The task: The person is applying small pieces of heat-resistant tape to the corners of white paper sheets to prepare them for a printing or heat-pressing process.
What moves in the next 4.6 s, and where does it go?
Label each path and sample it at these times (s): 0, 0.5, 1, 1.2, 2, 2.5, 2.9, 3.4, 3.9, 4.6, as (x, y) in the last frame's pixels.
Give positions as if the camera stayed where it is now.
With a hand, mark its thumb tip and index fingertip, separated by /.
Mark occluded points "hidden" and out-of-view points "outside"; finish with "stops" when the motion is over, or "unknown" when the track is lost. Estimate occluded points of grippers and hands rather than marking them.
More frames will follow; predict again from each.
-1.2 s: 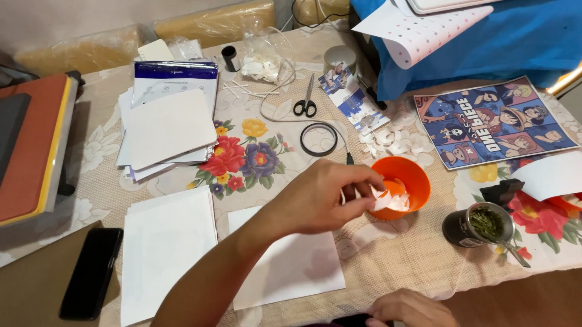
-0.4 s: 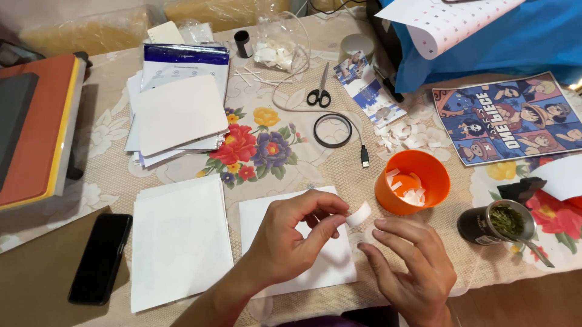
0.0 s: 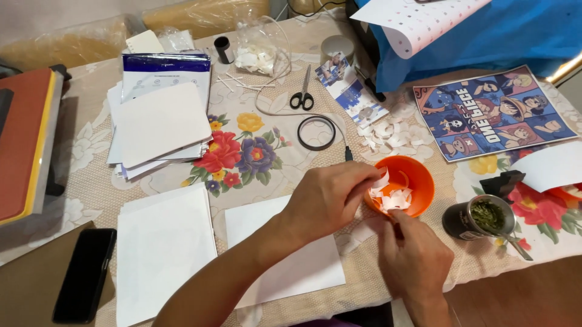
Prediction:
orange plastic bowl: (400, 186) (394, 195) (394, 194) (398, 193) (419, 173) stops
bunch of white tape pieces: (396, 200) (396, 202) (394, 193) (393, 189) (389, 172) (367, 210) (374, 211) (383, 215) (381, 207) (380, 207)
left hand: (372, 185)/(376, 180) (367, 199)/(370, 202) (380, 198)/(385, 210) (387, 197)/(390, 208) (380, 160)/(380, 154) (365, 202)/(372, 197) (367, 195)/(372, 190) (376, 203)/(377, 201) (371, 222)/(371, 213) (355, 205)/(359, 204)
right hand: (389, 218)/(392, 207) (384, 225)/(381, 223) (392, 231)/(384, 239) (389, 226)/(383, 229) (401, 195)/(407, 187) (374, 216)/(382, 196) (394, 213)/(395, 208) (401, 214)/(400, 212) (388, 217)/(393, 211) (387, 226)/(394, 223)

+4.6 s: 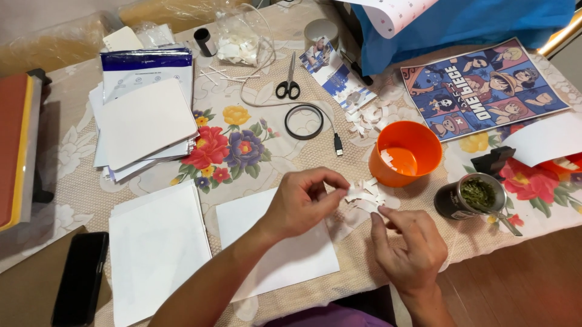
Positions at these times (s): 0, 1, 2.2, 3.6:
small white-backed tape piece: hidden (350, 196) (355, 212) (364, 242)
left hand: (344, 193)/(347, 191) (345, 200)/(351, 199) (348, 213)/(353, 212) (334, 106)/(357, 96)
right hand: (377, 212)/(383, 208) (379, 216)/(379, 212) (357, 216)/(362, 214) (374, 237)/(374, 231)

